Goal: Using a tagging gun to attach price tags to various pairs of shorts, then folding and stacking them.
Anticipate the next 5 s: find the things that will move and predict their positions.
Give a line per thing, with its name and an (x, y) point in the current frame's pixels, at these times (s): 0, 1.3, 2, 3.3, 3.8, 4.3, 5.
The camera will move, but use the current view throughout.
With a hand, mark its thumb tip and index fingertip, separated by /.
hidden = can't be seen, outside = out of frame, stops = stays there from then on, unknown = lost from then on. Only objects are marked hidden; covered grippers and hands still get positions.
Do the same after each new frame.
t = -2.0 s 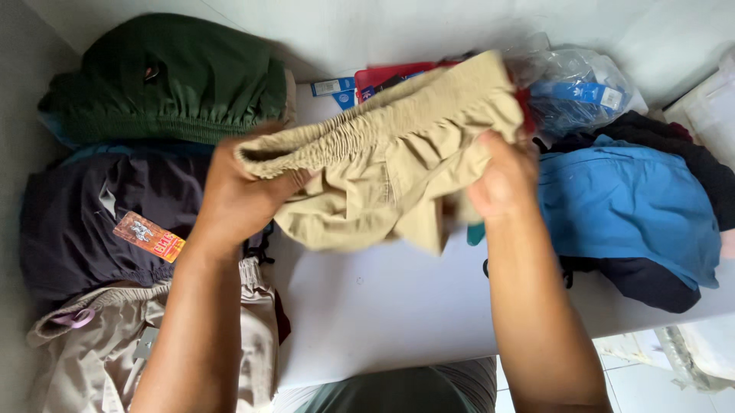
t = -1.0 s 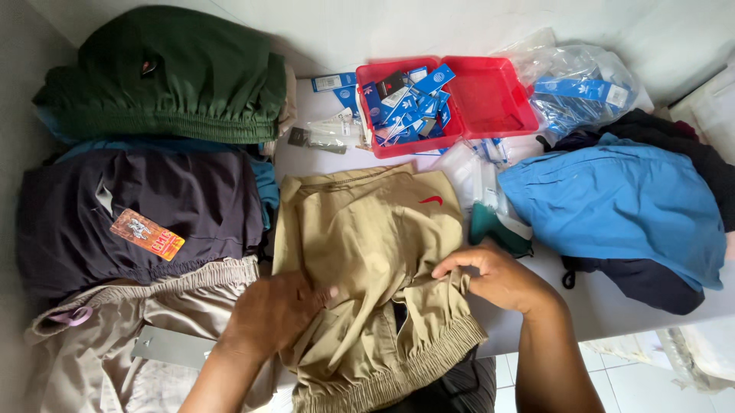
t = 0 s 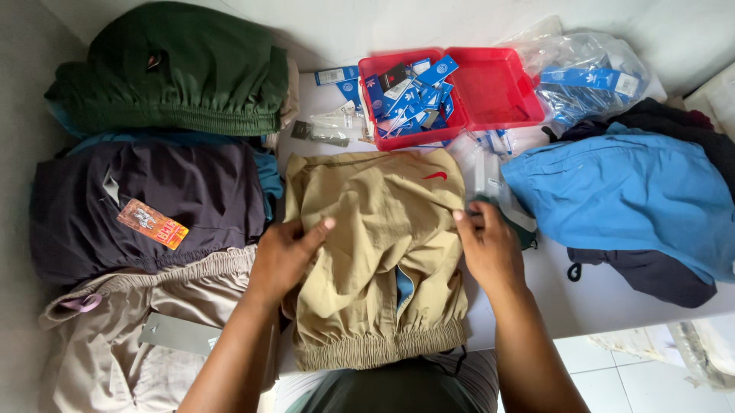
khaki shorts: (376, 255) (356, 244) (357, 248) (362, 256) (363, 255) (372, 264) (375, 276)
left hand: (333, 230)/(322, 247) (310, 292)/(333, 262) (301, 335)/(325, 312) (283, 269)/(267, 236) (254, 268)/(258, 252) (262, 267)/(252, 248) (315, 281)/(300, 238)
right hand: (458, 222)/(473, 214) (457, 251)/(427, 240) (439, 320)/(417, 314) (447, 276)/(475, 286) (464, 275)/(460, 288) (498, 265)/(473, 255) (435, 271)/(444, 269)

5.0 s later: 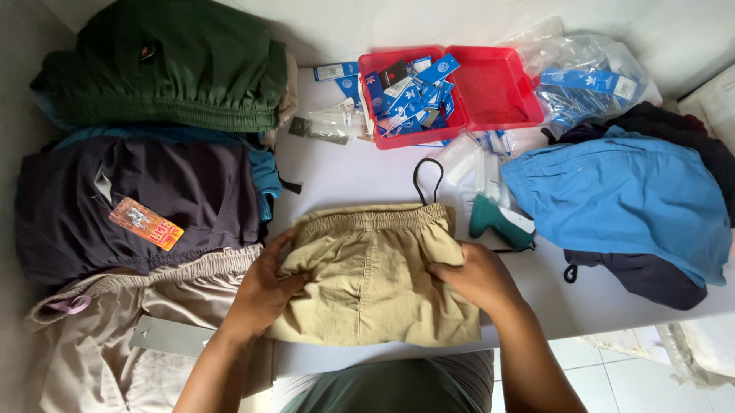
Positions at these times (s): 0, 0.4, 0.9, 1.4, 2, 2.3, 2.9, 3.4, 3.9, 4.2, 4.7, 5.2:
khaki shorts: (373, 278) (377, 223) (385, 221) (378, 219) (367, 223) (384, 217) (378, 218) (379, 217) (378, 219) (380, 218) (385, 220) (381, 225)
left hand: (313, 283)/(297, 238) (304, 268)/(289, 203) (309, 221)/(318, 196) (296, 212)/(299, 163) (301, 199)/(279, 156) (315, 200)/(322, 181) (371, 255)/(349, 209) (376, 244)/(358, 237) (382, 240)/(379, 232) (392, 227)/(391, 226) (391, 229)/(388, 226) (383, 237)/(382, 229)
right hand: (434, 274)/(443, 271) (448, 215)/(468, 185) (317, 296)/(309, 275) (341, 263)/(329, 256) (431, 195)/(434, 172) (450, 195)/(461, 167) (374, 253)/(399, 203) (370, 226)/(395, 225) (399, 223)/(397, 218) (399, 221)/(397, 222) (418, 222)/(423, 219) (472, 213)/(484, 208)

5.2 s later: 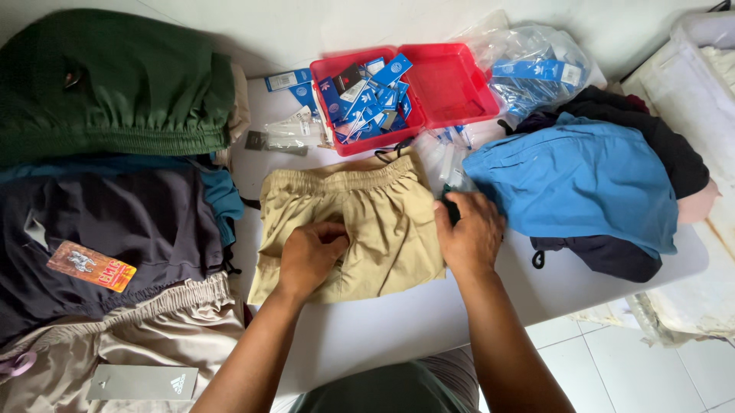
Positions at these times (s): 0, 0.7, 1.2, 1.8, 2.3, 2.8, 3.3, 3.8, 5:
khaki shorts: (348, 233) (336, 244) stops
blue price tag: hidden hidden hidden hidden (420, 148) (409, 136) (382, 175) (339, 238) (345, 257)
small clear bag of tag fasteners: (441, 158) (444, 154) (453, 158) (464, 180) (443, 185) (416, 192) stops
left hand: (351, 246)/(350, 236) (334, 252)/(334, 245) (331, 250)/(331, 243) (321, 259)/(323, 250) (332, 257)/(325, 244) (332, 255)/(331, 244) (335, 249)/(333, 244) (342, 259)/(330, 241) (328, 251)/(318, 229)
right hand: (437, 211)/(447, 205) (410, 183)/(401, 174) (400, 177)/(399, 161) (406, 172)/(391, 161) (400, 183)/(404, 170) (415, 146)/(419, 124) (405, 175)/(403, 158) (351, 238)/(351, 228) (356, 257)/(350, 239)

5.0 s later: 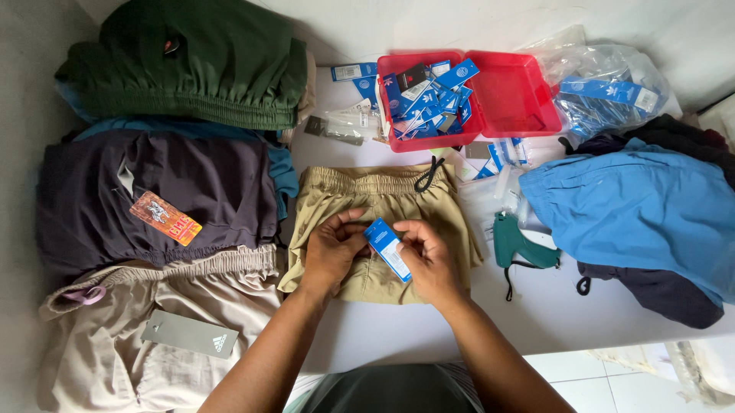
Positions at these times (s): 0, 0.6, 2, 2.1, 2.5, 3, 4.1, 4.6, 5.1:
blue price tag: (389, 250) (392, 246) (396, 249) (397, 249) (394, 253) (391, 252) (386, 237) stops
green tagging gun: (520, 243) (520, 243) (517, 237) (494, 241) (412, 237) (408, 241) (395, 246) (399, 252) (401, 244)
left hand: (374, 241)/(367, 219) (375, 248)/(367, 219) (377, 247)/(364, 216) (377, 246)/(363, 214) (376, 245)/(357, 211) (379, 242)/(355, 208) (373, 253)/(336, 205) (370, 263)/(340, 205) (368, 272)/(342, 200)
right hand: (401, 252)/(397, 233) (405, 249)/(395, 236) (501, 261)/(505, 240) (472, 265)/(467, 247) (409, 266)/(424, 271) (408, 271)/(429, 278) (393, 265)/(392, 256) (398, 268)/(396, 261) (390, 260)/(398, 261)

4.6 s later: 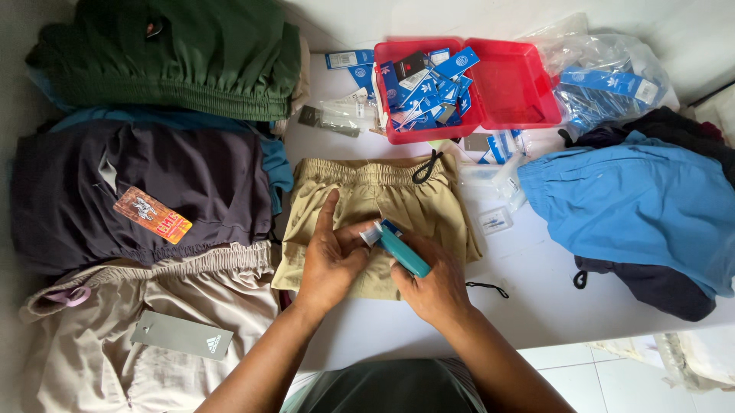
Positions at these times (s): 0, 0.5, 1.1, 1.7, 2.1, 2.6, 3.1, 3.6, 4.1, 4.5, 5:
khaki shorts: (374, 227) (373, 228) (374, 228) (373, 227) (374, 227) (372, 230) (380, 229) (382, 230) (378, 229) (382, 228) (309, 304)
blue price tag: (388, 231) (387, 230) (385, 229) (386, 231) (383, 244) (385, 240) (389, 240) (389, 240) (390, 247) (392, 271) (318, 363)
green tagging gun: (401, 250) (404, 243) (402, 246) (401, 248) (406, 242) (492, 209) (500, 208) (512, 226) stops
left hand: (368, 260)/(337, 199) (367, 269)/(340, 195) (363, 266)/(347, 195) (367, 263)/(352, 199) (369, 243)/(339, 198) (362, 239)/(335, 201) (334, 219)/(302, 180) (348, 219)/(310, 208) (334, 223)/(301, 184) (334, 233)/(314, 204) (202, 306)/(195, 231)
right hand: (397, 265)/(396, 257) (389, 256)/(397, 258) (394, 259)/(400, 261) (394, 261)/(400, 262) (400, 263)/(417, 271) (475, 233)/(473, 225) (498, 238)/(515, 207) (436, 222)/(459, 193) (438, 213)/(450, 204) (457, 208)/(463, 193) (398, 265)/(398, 236)

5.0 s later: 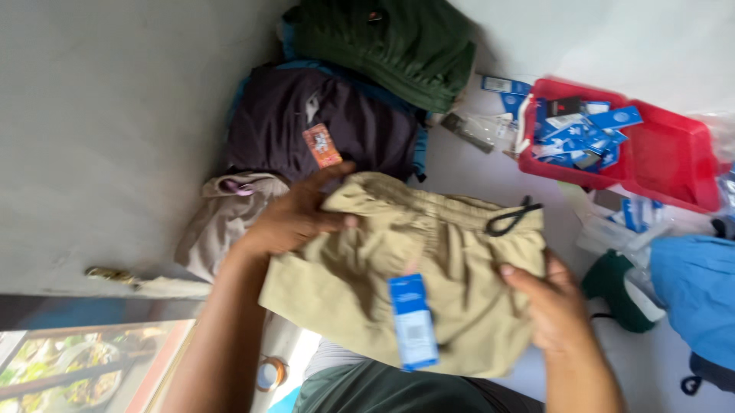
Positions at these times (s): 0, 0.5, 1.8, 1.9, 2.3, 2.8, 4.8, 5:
khaki shorts: (408, 275) (302, 247) (281, 225) stops
blue price tag: (412, 321) (262, 280) (265, 281) (265, 281) (265, 281) hidden hidden hidden
light blue shorts: (698, 293) (698, 293) (698, 293) (698, 293) (698, 293) (698, 293) (680, 242) outside
left hand: (354, 227)/(358, 173) (218, 194)/(198, 139) (281, 233)/(267, 196) (282, 234)/(268, 199) (356, 238)/(346, 229) (562, 264)/(564, 261) (422, 175)/(437, 184) (393, 136)/(410, 127)
right hand: (504, 275)/(512, 249) (354, 251)/(393, 211) (315, 270)/(312, 238) (336, 279)/(332, 251) (427, 282)/(429, 262) (548, 266)/(568, 254) (581, 260)/(619, 240) (680, 348)/(642, 324)

